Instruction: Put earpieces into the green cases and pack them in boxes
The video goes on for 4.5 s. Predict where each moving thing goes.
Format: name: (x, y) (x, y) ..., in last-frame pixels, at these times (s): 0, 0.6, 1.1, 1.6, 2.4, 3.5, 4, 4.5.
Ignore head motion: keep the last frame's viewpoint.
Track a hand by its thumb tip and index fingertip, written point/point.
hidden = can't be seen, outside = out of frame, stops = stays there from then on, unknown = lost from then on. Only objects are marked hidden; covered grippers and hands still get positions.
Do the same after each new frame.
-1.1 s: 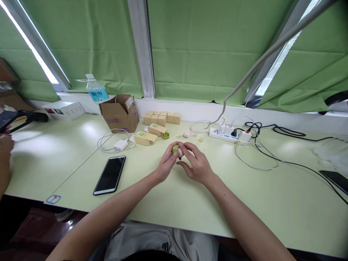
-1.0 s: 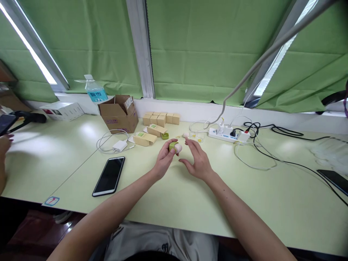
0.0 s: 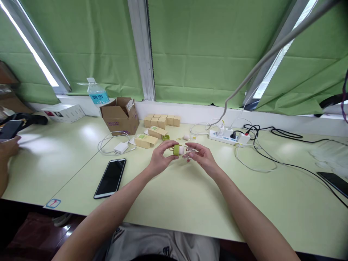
green plastic case: (176, 150) (178, 151) (180, 154) (182, 158) (185, 156) hidden hidden hidden
clear plastic case cover: (188, 152) (188, 152) (188, 154) (186, 158) (184, 161) hidden hidden hidden
small tan box with green label: (145, 141) (145, 141) (145, 141) (145, 141) (150, 140) (181, 149) (183, 150) (184, 149)
left hand: (180, 156)/(178, 144) (180, 157)/(181, 145) (182, 160)/(182, 146) (183, 166)/(185, 152) (151, 146)/(154, 129) (177, 153)/(177, 140) (178, 158)/(179, 143) (178, 157)/(181, 146)
right hand: (188, 155)/(186, 145) (187, 152)/(185, 147) (186, 154)/(182, 148) (185, 157)/(180, 153) (185, 161)/(187, 154) (186, 159)/(183, 144) (186, 160)/(188, 147) (188, 157)/(188, 147)

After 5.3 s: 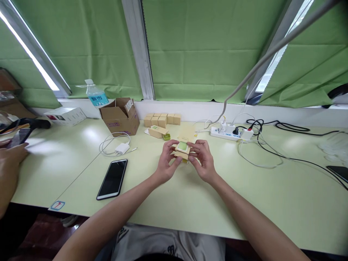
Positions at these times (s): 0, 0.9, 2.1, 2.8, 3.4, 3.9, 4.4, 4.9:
green plastic case: (185, 159) (185, 159) (185, 159) (190, 145) (189, 145) (188, 149) (183, 157) (183, 158)
small tan box with green label: (183, 148) (182, 146) (170, 148) (174, 161) (180, 163) (183, 164) (180, 168) (180, 168)
left hand: (182, 158)/(178, 143) (180, 154)/(175, 146) (173, 154)/(174, 142) (174, 163)/(175, 161) (177, 163)/(179, 165) (181, 164)/(184, 160) (176, 170)/(178, 168) (176, 170)/(179, 167)
right hand: (190, 156)/(188, 144) (187, 157)/(185, 146) (182, 169)/(176, 158) (188, 150)/(190, 142) (186, 150)/(189, 140) (187, 155)/(189, 146) (185, 164)/(184, 155) (186, 165)/(183, 156)

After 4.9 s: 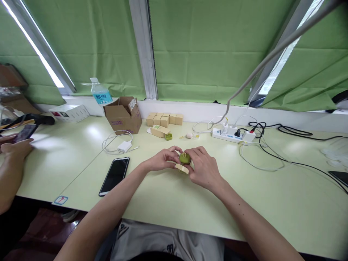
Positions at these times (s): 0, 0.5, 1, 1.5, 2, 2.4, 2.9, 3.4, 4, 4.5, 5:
small tan box with green label: (182, 167) (183, 168) (184, 165) (184, 165) (184, 165) (184, 165) (185, 165) (180, 137) (175, 122) (172, 121) (172, 121)
left hand: (177, 169)/(180, 167) (179, 169)/(180, 166) (181, 168)/(180, 158) (183, 155)/(181, 158) (182, 156)/(183, 156) (183, 156)/(184, 156) (183, 161)/(185, 156) (181, 141)/(177, 131) (179, 126)/(172, 118) (183, 133)/(181, 131) (175, 131)/(176, 129)
right hand: (187, 165)/(185, 156) (190, 164)/(188, 164) (193, 162)/(190, 157) (189, 157)/(188, 156) (189, 156)/(188, 157) (190, 157)/(187, 157) (192, 154)/(190, 157) (200, 147)/(198, 148) (198, 149)/(195, 149) (197, 150)/(194, 150) (196, 152)/(193, 151)

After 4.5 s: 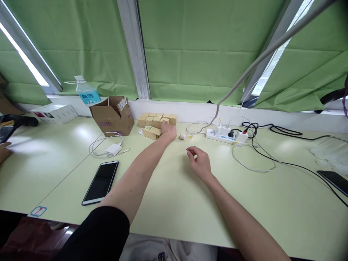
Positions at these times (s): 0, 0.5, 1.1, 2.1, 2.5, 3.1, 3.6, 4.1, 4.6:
green plastic case: hidden hidden hidden (159, 151) (166, 156) (171, 162) stops
small thin yellowish insert: (174, 139) (174, 139) (174, 139) (179, 148) (182, 154) (178, 162) (175, 164) stops
left hand: (177, 134)/(175, 132) (168, 132)/(169, 130) (162, 144)/(165, 138) (162, 156)/(164, 145) (170, 165)/(164, 148) (169, 165)/(177, 153) (172, 169)/(177, 156) (173, 170)/(179, 159) (169, 168)/(177, 156)
right hand: (189, 152)/(186, 152) (189, 154)/(185, 153) (182, 143)/(177, 137) (178, 143)/(173, 143) (184, 154)/(181, 153) (182, 161)/(177, 161) (182, 162)/(176, 164) (178, 164)/(173, 166) (180, 168)/(173, 166)

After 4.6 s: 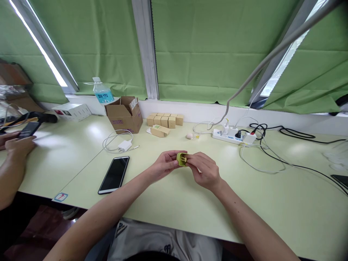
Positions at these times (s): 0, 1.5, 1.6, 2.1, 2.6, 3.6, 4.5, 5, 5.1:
green plastic case: (182, 159) (184, 161) (184, 161) (185, 162) (183, 157) (183, 157) (183, 155) (173, 147) (173, 148)
left hand: (179, 163)/(186, 153) (183, 165)/(190, 156) (183, 165)/(191, 157) (184, 166)/(189, 156) (180, 161)/(185, 151) (180, 161)/(184, 151) (180, 159)/(185, 152) (171, 151)/(173, 141) (172, 153)/(174, 142)
right hand: (189, 164)/(183, 161) (189, 160)/(186, 160) (190, 159)/(187, 160) (187, 160)/(186, 162) (191, 162)/(187, 157) (184, 163)/(178, 161) (183, 161)/(179, 162) (194, 140)/(194, 134) (192, 138)/(192, 133)

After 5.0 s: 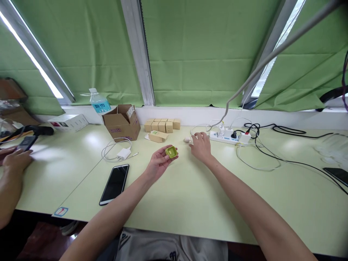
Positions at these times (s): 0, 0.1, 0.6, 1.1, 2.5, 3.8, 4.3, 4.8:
green plastic case: (172, 152) (172, 154) (172, 152) (176, 155) (181, 158) (177, 157) stops
pale pink earpiece: (186, 141) (187, 141) (185, 136) (184, 157) (187, 159) (179, 162) (178, 162) (176, 162)
left hand: (170, 156)/(171, 147) (171, 158)/(173, 147) (171, 156)/(173, 147) (176, 158)/(176, 148) (185, 163)/(181, 153) (182, 161)/(185, 153) (182, 160)/(183, 154) (180, 159)/(181, 152)
right hand: (192, 144)/(192, 138) (190, 141)/(190, 137) (186, 138)/(187, 135) (182, 155)/(183, 154) (182, 156)/(181, 155) (185, 162)/(177, 155) stops

